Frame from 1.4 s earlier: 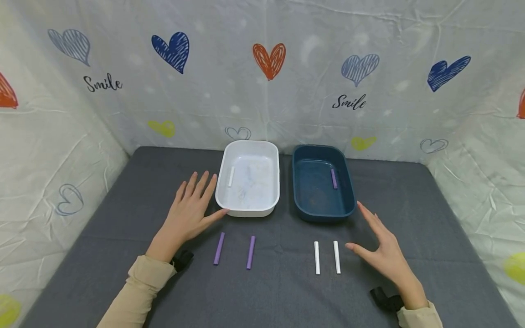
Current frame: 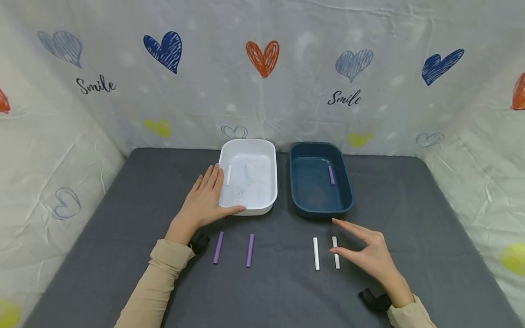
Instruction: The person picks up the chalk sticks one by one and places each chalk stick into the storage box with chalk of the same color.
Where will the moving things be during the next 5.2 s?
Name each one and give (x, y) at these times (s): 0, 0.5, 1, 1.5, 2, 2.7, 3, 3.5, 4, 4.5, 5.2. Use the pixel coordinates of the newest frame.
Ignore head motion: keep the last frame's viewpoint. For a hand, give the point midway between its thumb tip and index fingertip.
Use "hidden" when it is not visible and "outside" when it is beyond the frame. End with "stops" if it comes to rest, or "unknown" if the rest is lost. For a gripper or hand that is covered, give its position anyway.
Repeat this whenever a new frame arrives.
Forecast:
white chalk stick: (317, 253) (317, 253) (317, 253) (317, 253) (315, 255) (311, 250) (305, 246) (297, 239) (285, 230) (273, 219) (258, 204)
right hand: (315, 233) (301, 234) (298, 238) (295, 246) (295, 249) (291, 245) (286, 240) (278, 233) (267, 226) (256, 215) (242, 200)

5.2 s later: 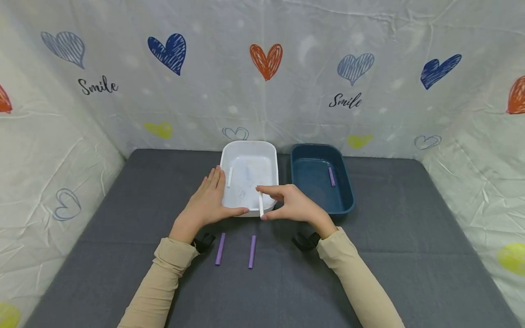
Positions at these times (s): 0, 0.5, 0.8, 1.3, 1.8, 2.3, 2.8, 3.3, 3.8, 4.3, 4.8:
white chalk stick: (261, 205) (255, 195) (252, 190) (250, 181) (250, 173) (250, 172) (249, 176) stops
right hand: (244, 201) (239, 191) (236, 186) (235, 177) (233, 170) (236, 174) (232, 174) (233, 176) (232, 176) (231, 175) (231, 171)

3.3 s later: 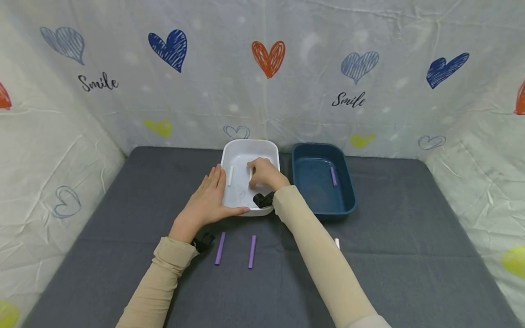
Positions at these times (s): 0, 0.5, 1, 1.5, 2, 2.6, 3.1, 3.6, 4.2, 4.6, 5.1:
right hand: (234, 175) (233, 175) (232, 174) (232, 169) (233, 167) (234, 169) (249, 179) (274, 196) (314, 218) (326, 227) (322, 241)

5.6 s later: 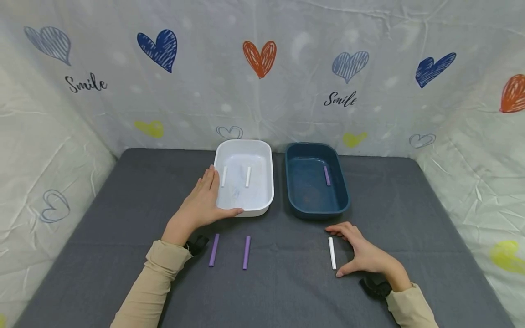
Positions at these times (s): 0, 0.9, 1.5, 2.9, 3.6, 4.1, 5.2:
white chalk stick: (332, 253) (332, 252) (332, 251) (332, 247) (325, 246) (318, 244) (308, 235)
right hand: (312, 247) (310, 247) (309, 247) (312, 241) (306, 241) (299, 239) (289, 231)

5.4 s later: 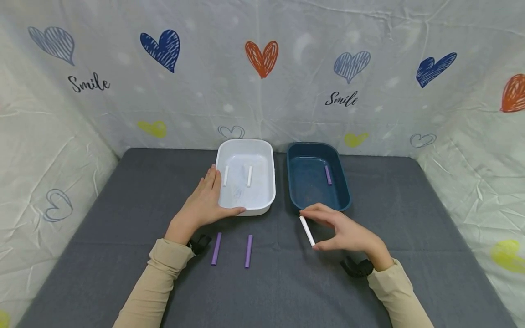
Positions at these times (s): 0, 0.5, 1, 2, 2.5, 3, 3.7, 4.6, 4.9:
white chalk stick: (308, 231) (299, 225) (286, 216) (269, 193) (264, 186) (261, 180) (261, 175) (263, 175) hidden
right hand: (289, 228) (280, 221) (269, 212) (252, 191) (248, 183) (244, 178) (243, 174) (251, 177) (251, 178)

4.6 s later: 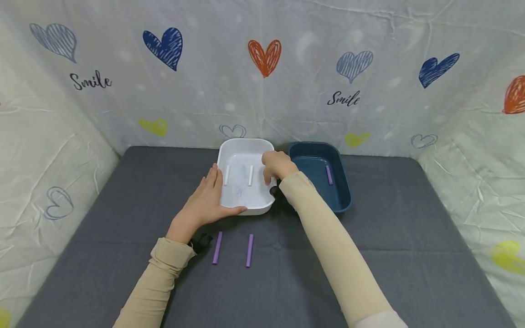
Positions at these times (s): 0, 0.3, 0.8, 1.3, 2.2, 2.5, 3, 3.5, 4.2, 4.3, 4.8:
right hand: (252, 176) (252, 177) (252, 179) (252, 178) (252, 177) (251, 177) (247, 175) (245, 168) (247, 164) (248, 164) (249, 171)

